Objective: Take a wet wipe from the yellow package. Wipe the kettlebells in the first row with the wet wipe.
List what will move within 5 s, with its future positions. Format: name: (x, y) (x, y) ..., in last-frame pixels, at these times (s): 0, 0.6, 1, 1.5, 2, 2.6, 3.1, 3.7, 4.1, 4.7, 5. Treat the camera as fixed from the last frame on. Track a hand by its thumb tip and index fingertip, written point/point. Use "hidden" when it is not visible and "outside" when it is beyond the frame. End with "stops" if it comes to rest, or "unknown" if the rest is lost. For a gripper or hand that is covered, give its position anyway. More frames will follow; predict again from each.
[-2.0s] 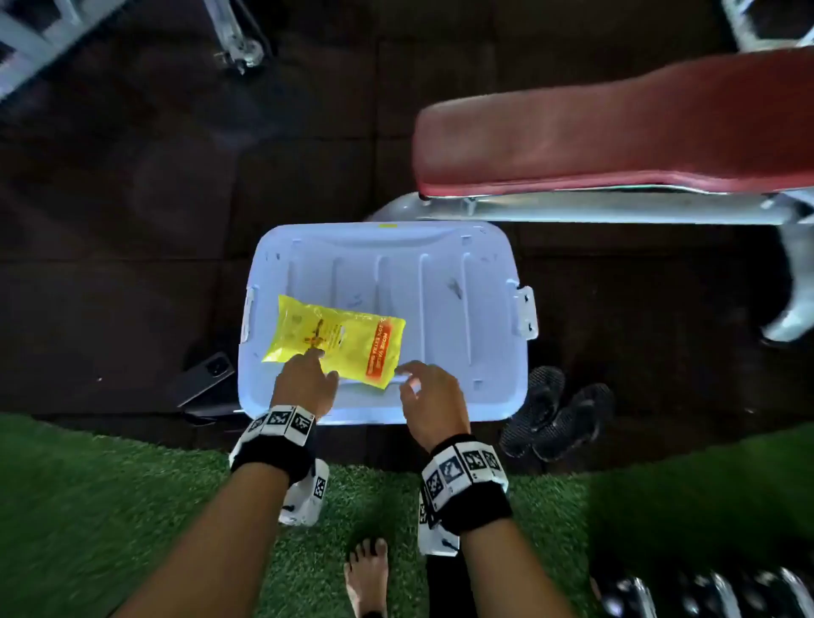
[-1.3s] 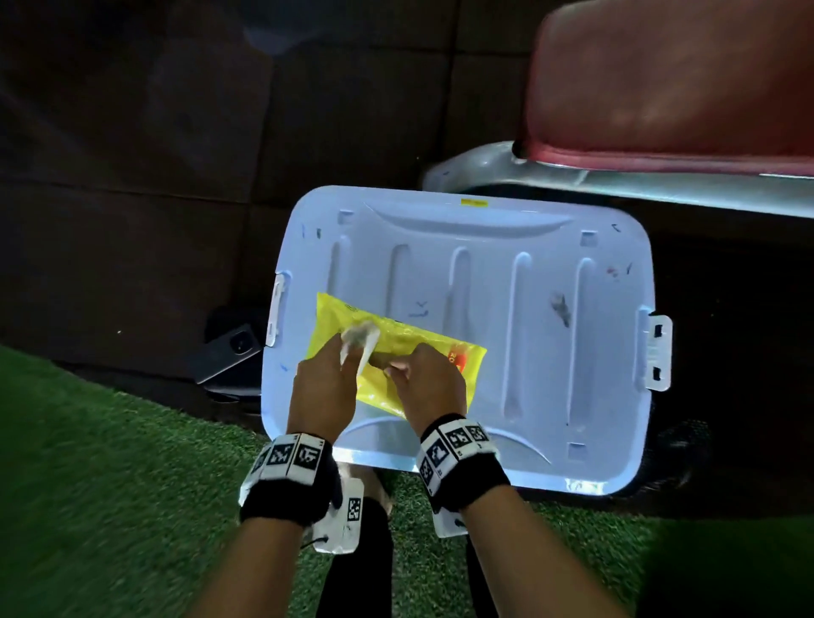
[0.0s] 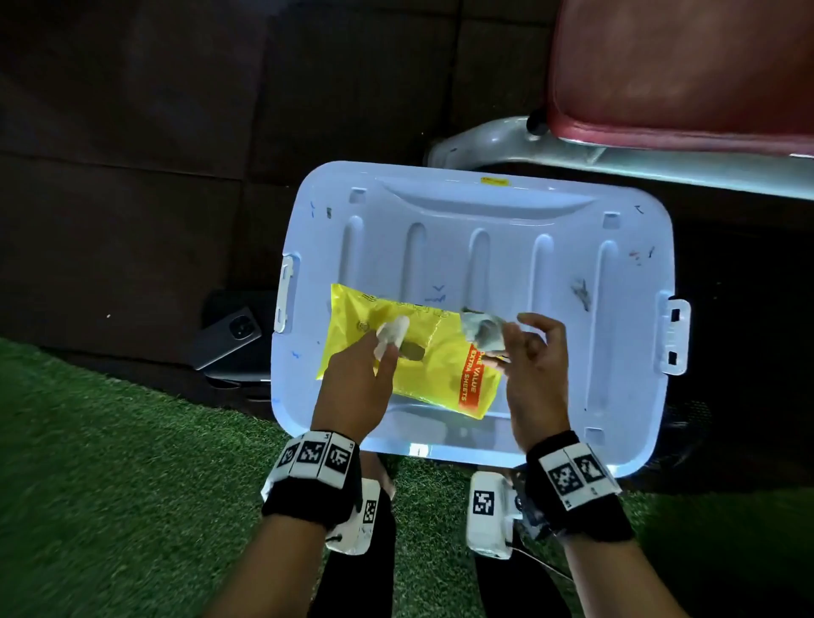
yellow wet wipe package: (410, 352) (419, 350) (447, 373) (630, 584) hidden hidden hidden hidden hidden hidden hidden
white wet wipe: (483, 331) (484, 342) (582, 438) outside outside outside outside outside outside outside outside
left hand: (394, 342)/(391, 334) (446, 414)/(437, 340) (465, 428)/(470, 365) outside outside/(694, 609) outside/(662, 605) outside outside/(674, 614) outside/(677, 617) outside outside
right hand: (506, 326)/(515, 320) (485, 356)/(484, 344) (576, 440)/(586, 430) outside outside outside outside outside outside outside outside

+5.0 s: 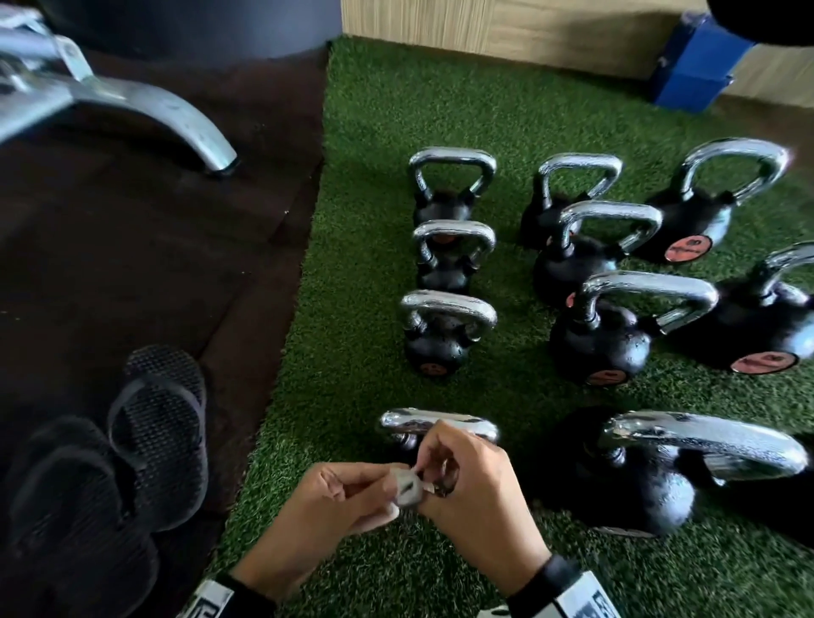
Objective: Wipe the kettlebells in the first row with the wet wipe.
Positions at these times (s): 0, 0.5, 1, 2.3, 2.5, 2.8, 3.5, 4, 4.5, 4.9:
white wet wipe: (406, 486) (438, 421) (421, 420) (393, 409) (406, 391) (406, 392) (414, 385) (418, 433) (429, 488) (416, 457)
small black kettlebell with chrome handle: (426, 437) (446, 452) (447, 451) (426, 440) stops
left hand: (400, 484)/(406, 470) (429, 425)/(438, 397) (436, 442)/(431, 429) (388, 410)/(381, 392) (407, 399)/(401, 375) (411, 395)/(404, 385) (411, 391)/(407, 370) (420, 442)/(415, 426) (425, 503)/(424, 485) (411, 476)/(413, 459)
right hand: (395, 495)/(425, 476) (455, 471)/(474, 445) (441, 452)/(460, 454) (451, 490)/(456, 481) (452, 504)/(439, 493) (424, 441)/(425, 409) (413, 444)/(419, 416) (415, 447)/(422, 417) (409, 451)/(422, 422) (442, 426)/(433, 414)

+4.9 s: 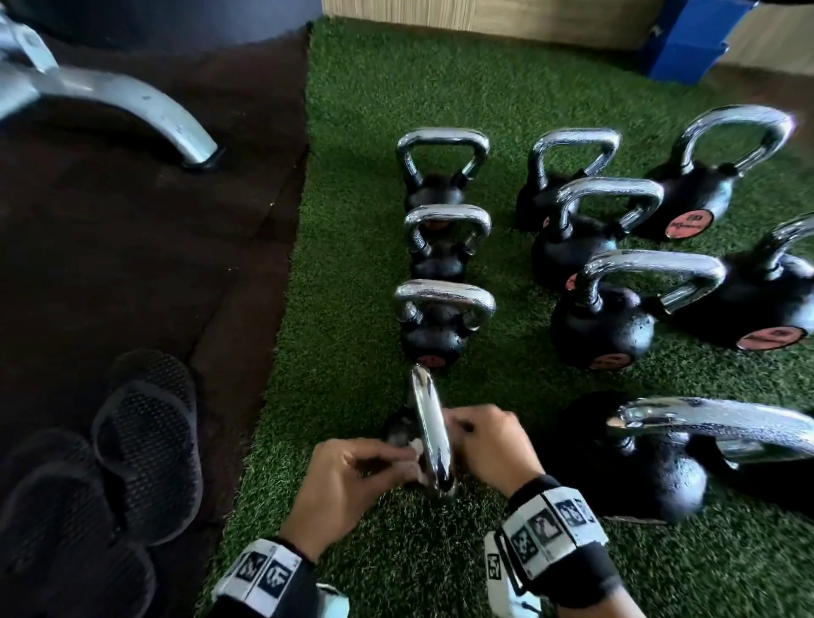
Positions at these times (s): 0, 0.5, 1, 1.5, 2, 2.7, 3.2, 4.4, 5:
white wet wipe: (417, 456) (410, 371) (463, 383) (446, 401) (447, 378) (431, 409) (420, 457) (430, 453) (433, 430)
small black kettlebell with chrome handle: (424, 435) (427, 437) (431, 436) (425, 437) (424, 432) (419, 421) (413, 416) (418, 436) (419, 439)
left hand: (413, 477)/(414, 458) (402, 381)/(385, 355) (463, 508)/(409, 381) (430, 506)/(447, 381) (428, 488)/(440, 384) (422, 481)/(425, 374) (413, 481)/(432, 403) (444, 456)/(443, 403) (442, 459)/(444, 411)
right hand: (444, 421)/(433, 409) (406, 385)/(407, 351) (461, 377)/(458, 370) (436, 405)/(439, 383) (449, 380)/(438, 359) (423, 415)/(428, 396) (414, 461)/(419, 443) (415, 467)/(402, 451) (410, 442)/(411, 419)

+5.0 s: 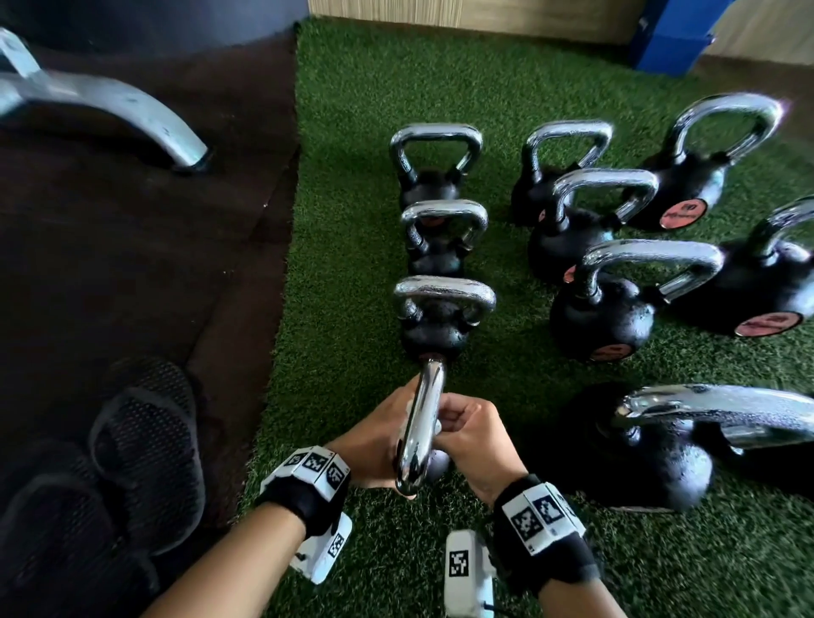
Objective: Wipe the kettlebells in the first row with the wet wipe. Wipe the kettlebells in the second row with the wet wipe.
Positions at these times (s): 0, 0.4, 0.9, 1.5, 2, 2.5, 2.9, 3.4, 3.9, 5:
white wet wipe: (438, 427) (444, 391) (450, 385) (457, 376) (500, 426) (561, 379) (497, 285) (465, 275) (472, 283) (501, 318)
left hand: (448, 456)/(448, 408) (442, 452)/(449, 376) (420, 500)/(435, 386) (438, 496)/(413, 425) (388, 440)/(396, 397) (356, 370)/(377, 351) (404, 352)/(394, 304) (435, 350)/(436, 300) (437, 351)/(435, 310) (412, 347)/(438, 294)
right hand: (415, 440)/(416, 417) (436, 403)/(441, 392) (435, 390)/(443, 400) (449, 383)/(423, 362) (491, 433)/(491, 428) (571, 375)/(542, 366) (497, 290)/(495, 270) (455, 281)/(455, 273) (470, 279)/(462, 280) (495, 314)/(495, 298)

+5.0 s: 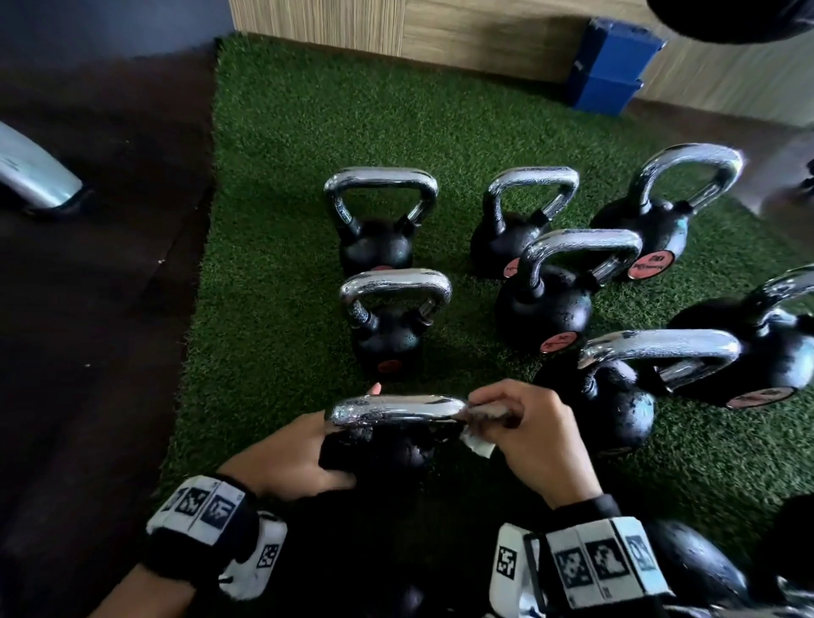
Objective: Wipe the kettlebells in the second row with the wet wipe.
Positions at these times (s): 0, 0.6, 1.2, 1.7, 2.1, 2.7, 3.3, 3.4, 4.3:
white wet wipe: (480, 435) (409, 347) (427, 406) (379, 404) (328, 408) (334, 419) (391, 380) stops
small black kettlebell with chrome handle: (392, 437) (394, 432) (419, 441) (406, 437) (402, 433) (402, 429) stops
left hand: (361, 478)/(393, 400) (386, 321)/(414, 317) (418, 417)/(428, 385) (363, 418)/(373, 385) (322, 433)/(330, 406) (340, 439)/(338, 420) (393, 381)/(396, 383) (393, 386)/(394, 378) (388, 405)/(394, 388)
right hand: (470, 426)/(471, 408) (401, 353)/(431, 302) (450, 479)/(436, 416) (420, 456)/(438, 429) (418, 456)/(436, 431) (425, 462)/(441, 431) (421, 438)/(421, 401) (408, 433)/(415, 388) (402, 432)/(401, 400)

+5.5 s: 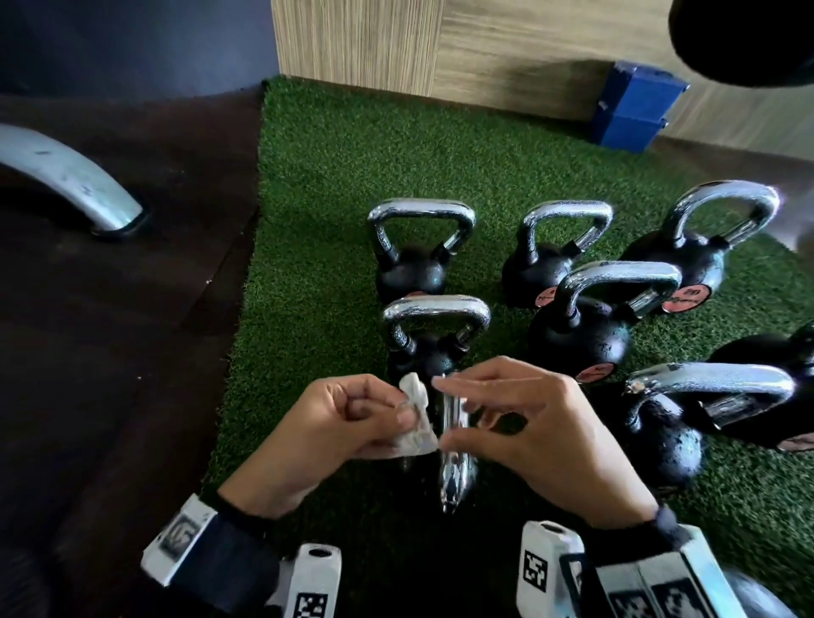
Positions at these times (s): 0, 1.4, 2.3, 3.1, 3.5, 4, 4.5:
white wet wipe: (415, 418) (468, 388) (441, 416) (441, 471) (442, 493) (443, 434) (465, 427)
small black kettlebell with chrome handle: (449, 456) (445, 447) (436, 433) (429, 434) (435, 450) stops
left hand: (411, 423)/(405, 415) (461, 515)/(442, 402) (450, 499)/(453, 399) (443, 507)/(456, 427) (442, 520)/(453, 404) (437, 519)/(449, 405) (442, 517)/(450, 397)
right hand: (442, 445)/(436, 382) (459, 395)/(461, 376) (433, 430)/(442, 407) (429, 470)/(434, 466) (436, 475)/(421, 471) (431, 452)/(424, 438) (443, 448)/(446, 423)

